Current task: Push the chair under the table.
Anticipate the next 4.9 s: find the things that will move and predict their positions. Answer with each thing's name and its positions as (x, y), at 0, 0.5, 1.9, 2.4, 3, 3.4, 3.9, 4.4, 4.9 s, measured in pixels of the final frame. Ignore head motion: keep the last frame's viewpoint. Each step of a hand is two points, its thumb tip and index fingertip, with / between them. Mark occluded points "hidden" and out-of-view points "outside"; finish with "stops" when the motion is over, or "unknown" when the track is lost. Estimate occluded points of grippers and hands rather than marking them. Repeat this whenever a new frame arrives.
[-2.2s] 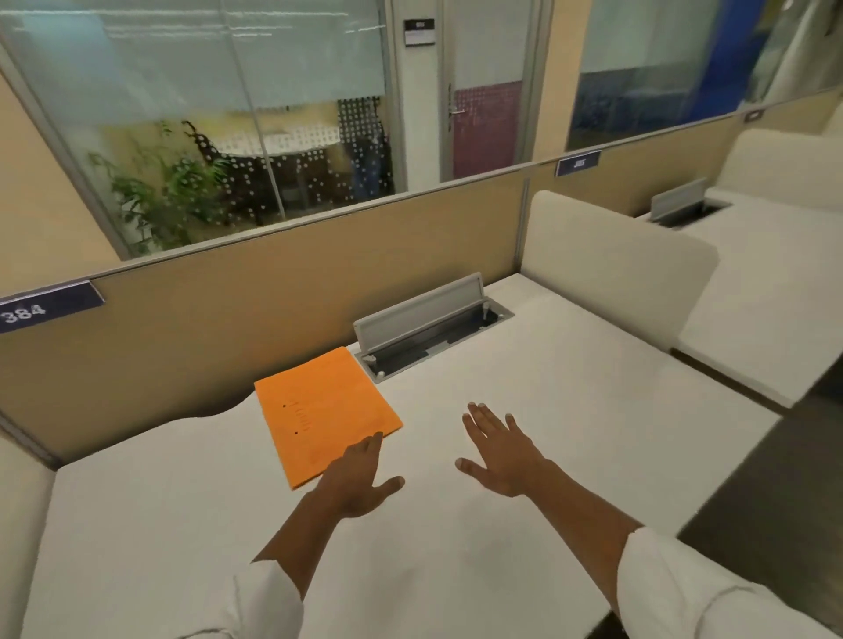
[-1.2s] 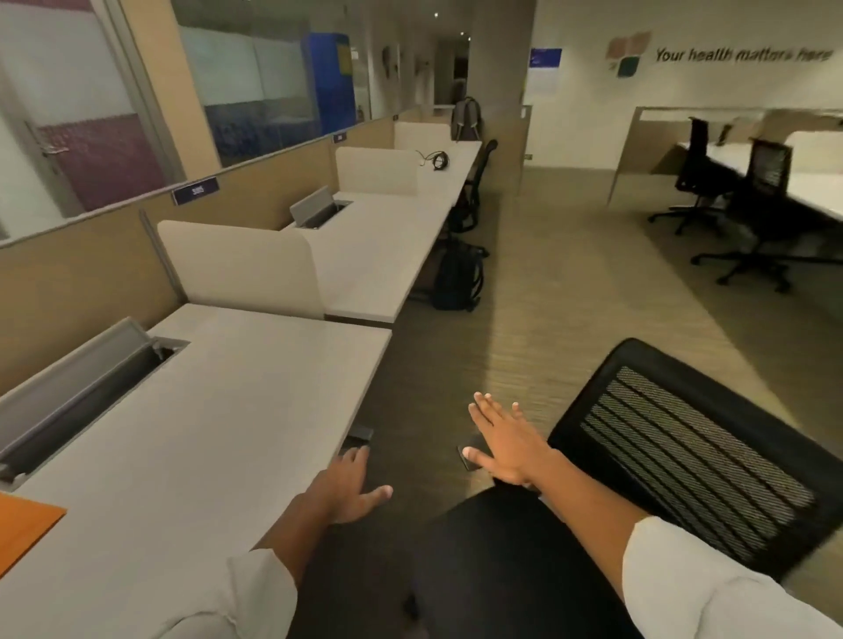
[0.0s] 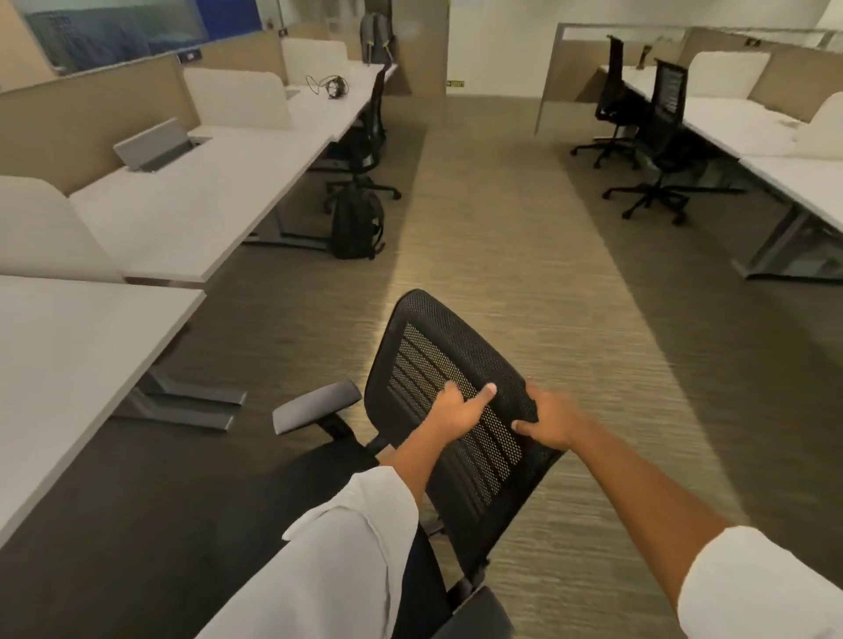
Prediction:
black mesh-back office chair: (415, 441) (407, 462) (359, 528) (354, 543) (357, 544) (365, 562) (358, 592) (382, 586) (388, 584)
left hand: (495, 385)/(453, 386) (522, 399)/(457, 398) (488, 564)/(433, 514) (469, 603)/(405, 531) (488, 578)/(422, 516) (505, 618)/(437, 546) outside/(434, 578) (306, 623)/outside outside
right hand: (512, 427)/(519, 388) (537, 486)/(510, 421) (415, 387)/(422, 369) (422, 416)/(420, 400) (422, 408)/(423, 390) (433, 422)/(430, 400) (434, 447)/(423, 417) (349, 481)/(345, 443) outside

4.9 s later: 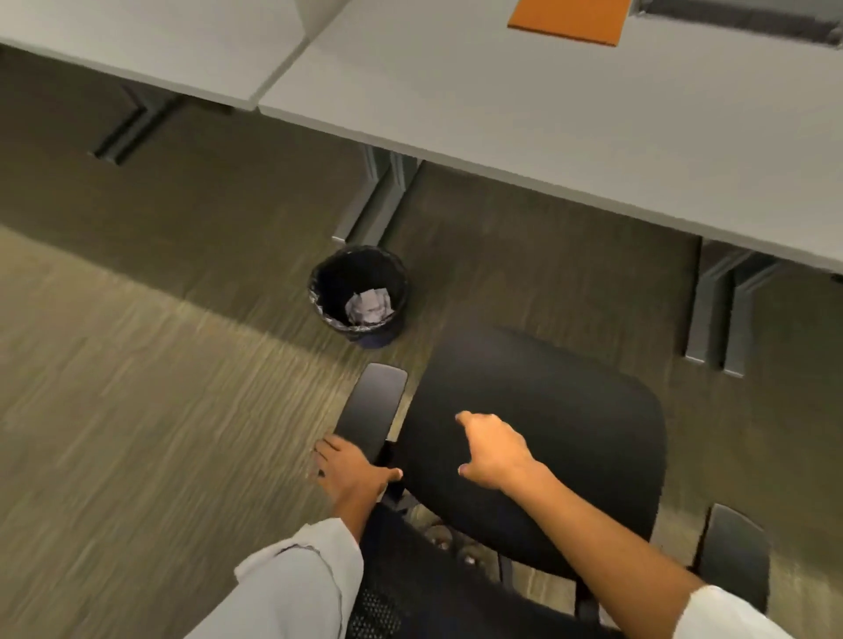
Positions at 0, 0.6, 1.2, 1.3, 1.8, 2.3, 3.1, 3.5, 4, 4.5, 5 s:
black mesh-back office chair: (494, 534) (488, 496) (470, 505) (470, 504) (485, 516) (485, 516) (516, 527) (545, 538) (552, 550) (522, 472) (511, 520)
left hand: (402, 471)/(323, 438) (377, 452)/(342, 428) (387, 456)/(344, 432) (386, 456)/(343, 433) (469, 433)/(428, 366) (615, 519)/(659, 442) (686, 549)/(763, 547) (685, 550)/(759, 547) (687, 552)/(761, 554) (731, 570)/(747, 516) (776, 591)/(727, 510)
right hand: (463, 469)/(461, 416) (402, 414)/(356, 374) (402, 409)/(352, 376) (400, 407)/(351, 376) (507, 414)/(510, 359) (659, 505)/(707, 462) (670, 592)/(759, 578) (672, 588)/(766, 579) (671, 586)/(766, 585) (670, 581)/(771, 565) (708, 589)/(793, 545)

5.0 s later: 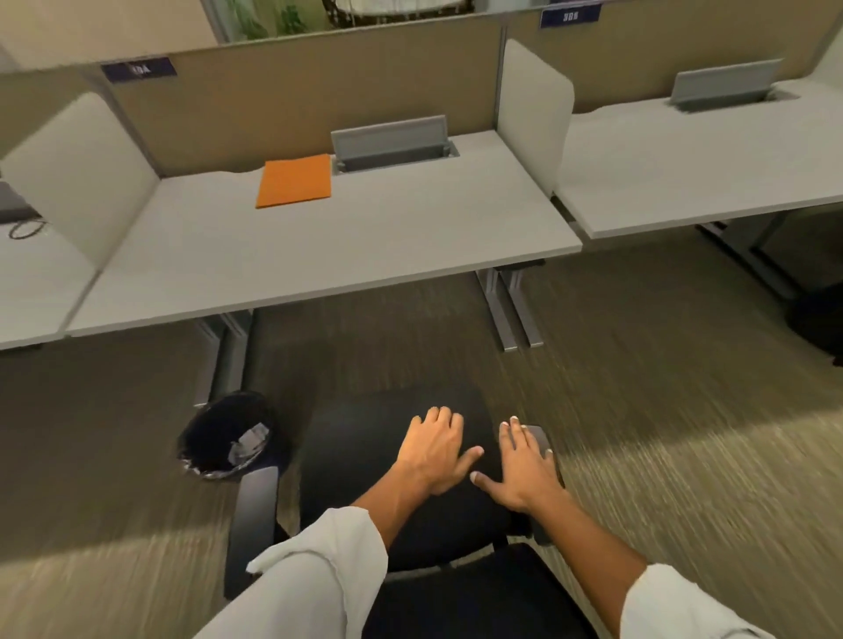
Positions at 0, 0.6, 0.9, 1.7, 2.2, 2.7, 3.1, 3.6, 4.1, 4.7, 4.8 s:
black mesh-back office chair: (415, 534) (415, 534) (407, 546) (404, 553) (398, 502) (376, 443) (356, 413) (344, 379) (342, 354) (347, 340) (348, 337)
left hand: (480, 446)/(456, 421) (391, 595)/(363, 601) outside outside (363, 635)/(311, 603) (333, 498)/(285, 497) (292, 438)/(261, 432) (274, 362)/(245, 367) (266, 304)/(243, 315) (266, 280)/(246, 294) (269, 276)/(247, 291)
right hand: (471, 472)/(506, 420) (429, 575)/(464, 504) outside/(457, 571) outside (424, 616)/(474, 559) (380, 475)/(421, 443) (337, 423)/(386, 403) (313, 350)/(364, 354) (302, 295)/(346, 300) (301, 271)/(338, 276) (304, 265)/(338, 270)

